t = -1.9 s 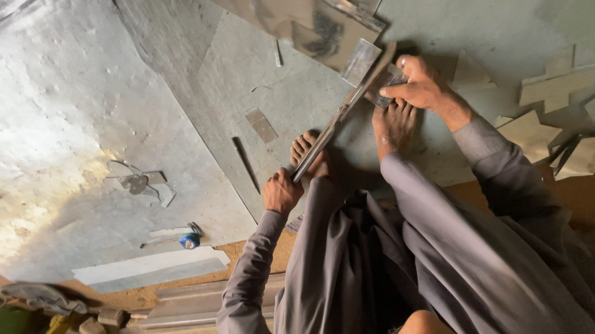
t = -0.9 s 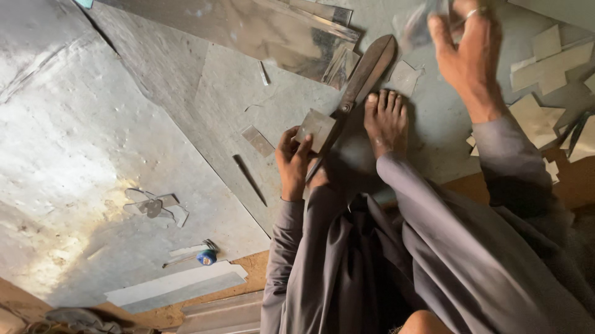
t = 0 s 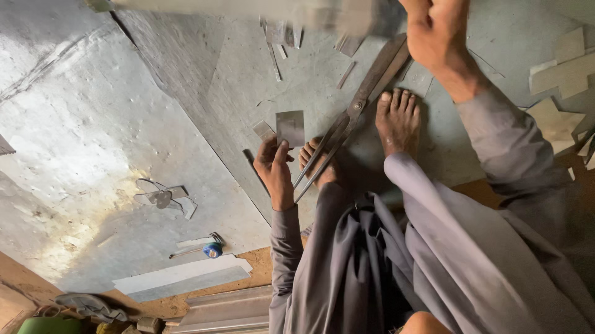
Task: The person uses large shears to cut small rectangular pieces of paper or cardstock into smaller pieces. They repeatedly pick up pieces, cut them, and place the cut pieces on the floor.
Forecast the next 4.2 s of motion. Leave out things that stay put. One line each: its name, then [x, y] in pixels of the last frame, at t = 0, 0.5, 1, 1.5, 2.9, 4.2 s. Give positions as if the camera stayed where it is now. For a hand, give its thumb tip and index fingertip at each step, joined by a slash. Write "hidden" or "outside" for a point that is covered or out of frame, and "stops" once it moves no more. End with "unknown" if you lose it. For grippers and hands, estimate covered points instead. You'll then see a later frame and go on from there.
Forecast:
long shiny metal strip: [265, 9] [273, 95] [273, 97] [274, 96] [273, 93] [317, 19]
small rectangular metal template: [290, 128] [370, 84] [370, 92] [371, 92] [378, 92] [396, 74]
left hand: [285, 141]/[283, 134] [362, 102]/[355, 89] [370, 113]/[368, 84] [370, 112]/[367, 85] [373, 117]/[369, 84] [304, 203]/[309, 188]
right hand: outside/[421, 17] [392, 68]/[400, 60] [390, 89]/[389, 70] [386, 87]/[383, 78] [375, 97]/[390, 88] [389, 76]/[397, 66]

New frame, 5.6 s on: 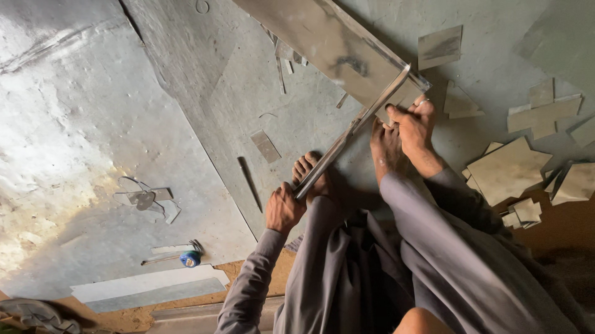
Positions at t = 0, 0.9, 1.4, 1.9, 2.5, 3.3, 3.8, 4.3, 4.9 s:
large metal shears: [357, 122] [345, 121] [345, 131] [347, 133] [345, 133] [345, 133] [385, 80] stops
long shiny metal strip: [321, 42] [346, 27] [346, 27] [346, 27] [346, 27] [346, 27] [346, 27] [358, 38] [339, 65]
small rectangular metal template: [398, 102] [405, 92] [390, 111] [390, 119] [387, 116] [376, 144] [316, 149] [323, 151] [310, 153]
small cut metal rectangle: hidden [423, 83] [401, 106] [397, 114] [387, 112] [398, 141] [458, 46] stops
left hand: [302, 192]/[290, 193] [297, 194]/[287, 197] [287, 208]/[282, 186] [289, 207]/[289, 185] [285, 200]/[279, 196] [329, 169]/[317, 167] [309, 149]/[308, 160] [317, 153]/[312, 164] [303, 161]/[298, 159]
right hand: [389, 106]/[402, 106] [399, 101]/[407, 92] [391, 118]/[389, 106] [390, 123]/[384, 106] [391, 124]/[408, 118] [385, 147]/[385, 142] [439, 62]/[453, 61] [386, 62]/[394, 59] [395, 84]/[395, 80]

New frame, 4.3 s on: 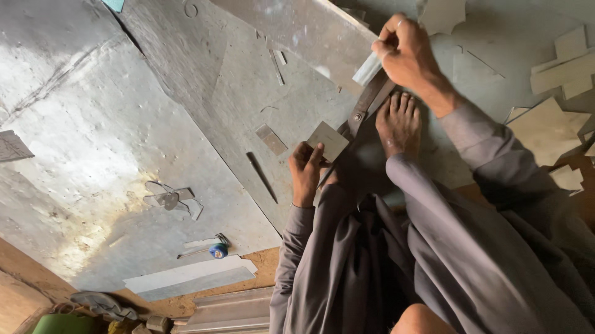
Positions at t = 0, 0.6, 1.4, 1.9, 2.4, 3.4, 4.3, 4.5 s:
large metal shears: [359, 116] [359, 116] [359, 116] [359, 116] [359, 116] [359, 116] [344, 119] [334, 136]
long shiny metal strip: [302, 32] [281, 66] [301, 89] [309, 86] [309, 87] [294, 89] [312, 23] [318, 27]
small rectangular metal template: [327, 141] [311, 146] [371, 101] [372, 102] [372, 103] [370, 103] [404, 67] [397, 64]
left hand: [321, 144]/[318, 156] [305, 155]/[301, 153] [367, 120]/[362, 94] [366, 122]/[366, 97] [367, 123]/[368, 101] [373, 122]/[367, 98] [301, 200]/[299, 190] [290, 216]/[292, 209]
right hand: [380, 39]/[387, 35] [392, 61]/[391, 57] [388, 101]/[387, 82] [390, 103]/[388, 86] [390, 105]/[386, 91] [379, 107]/[381, 95] [402, 72]/[421, 63] [401, 67]/[423, 59]

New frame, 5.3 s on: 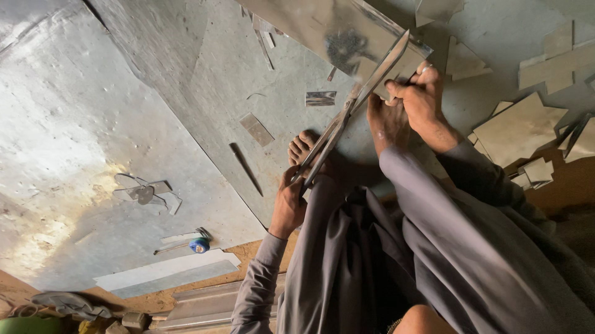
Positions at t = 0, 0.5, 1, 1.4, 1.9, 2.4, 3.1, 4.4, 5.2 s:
large metal shears: [348, 109] [348, 108] [349, 107] [353, 101] [330, 123] [342, 113] [344, 111] [392, 41] [392, 41]
long shiny metal strip: [330, 28] [317, 29] [314, 31] [307, 31] [287, 12] stops
small rectangular metal template: [390, 77] [392, 79] [390, 78] [393, 77] [409, 71] [388, 90] [389, 89] [317, 113] [319, 128]
small cut metal rectangle: hidden hidden hidden hidden [411, 60] [386, 86] [387, 86] [433, 25] hidden
left hand: [302, 194]/[308, 179] [305, 185]/[296, 178] [304, 175]/[288, 177] [315, 173]/[295, 173] [285, 193]/[278, 189] [293, 188]/[284, 170] [289, 180]/[281, 179] [311, 127]/[310, 128] [315, 134]/[314, 136]
right hand: [391, 83]/[405, 80] [386, 86]/[394, 79] [384, 85]/[399, 79] [387, 86]/[404, 80] [410, 77]/[421, 72] [393, 90]/[417, 82] [395, 90]/[406, 84] [445, 30]/[448, 28] [387, 14]/outside

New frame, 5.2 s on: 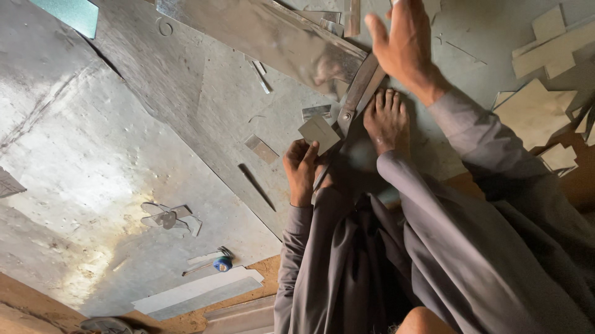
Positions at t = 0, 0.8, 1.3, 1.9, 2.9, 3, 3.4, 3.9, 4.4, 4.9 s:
large metal shears: [346, 116] [346, 116] [346, 116] [346, 116] [340, 117] [340, 117] [338, 118] [334, 128] [345, 112] [345, 110]
long shiny metal strip: [262, 39] [284, 95] [295, 87] [297, 86] [294, 83] [295, 83] [310, 40] [338, 38] [328, 49] [325, 51]
small rectangular metal template: [319, 135] [350, 97] [366, 87] [364, 88] [371, 88] [373, 87] [398, 68] [392, 61] [389, 78] [388, 79]
left hand: [315, 141]/[316, 143] [343, 107]/[337, 100] [363, 107]/[358, 83] [365, 108]/[361, 84] [367, 105]/[370, 83] [366, 107]/[370, 83] [301, 198]/[301, 176] [292, 212]/[298, 191] [304, 198]/[310, 177] [302, 193]/[299, 173]
right hand: [371, 20]/outside [378, 78]/[390, 54] [385, 90]/[384, 71] [383, 94]/[379, 74] [369, 95]/[374, 75] [372, 94]/[377, 76] [397, 71]/[417, 61] [391, 62]/[407, 47] [382, 82]/[392, 67] [382, 84]/[397, 67]

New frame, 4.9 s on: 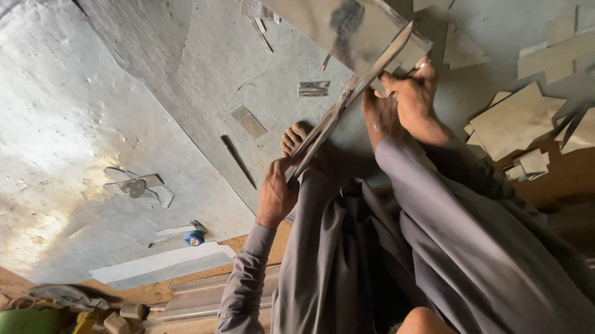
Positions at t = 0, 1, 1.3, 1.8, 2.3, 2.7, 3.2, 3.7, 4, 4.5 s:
large metal shears: [345, 98] [345, 94] [343, 95] [333, 99] [334, 101] [338, 98] [338, 99] [335, 96] [332, 95] [325, 101]
long shiny metal strip: [344, 28] [310, 28] [293, 29] [276, 8] stops
small rectangular metal template: [391, 71] [386, 67] [387, 69] [382, 72] [387, 66] [385, 71] [385, 72] [380, 73] [377, 71] [384, 86]
small cut metal rectangle: hidden hidden hidden [389, 60] [384, 62] [382, 66] [381, 68] [377, 69] [378, 69] [387, 83]
left hand: [292, 182]/[291, 161] [285, 173]/[281, 177] [286, 173]/[282, 176] [276, 173]/[269, 179] [282, 189]/[277, 166] [283, 185]/[280, 164] [282, 185]/[280, 169] [283, 174]/[274, 171] [285, 168]/[274, 170] [292, 180]/[275, 170]
right hand: [386, 75]/[402, 59] [378, 73]/[395, 58] [375, 84]/[389, 71] [376, 81]/[385, 66] [390, 71]/[385, 50] [387, 75]/[391, 59] [387, 77]/[396, 65] [383, 78]/[387, 63] [380, 75]/[383, 45] [392, 91]/[387, 82]

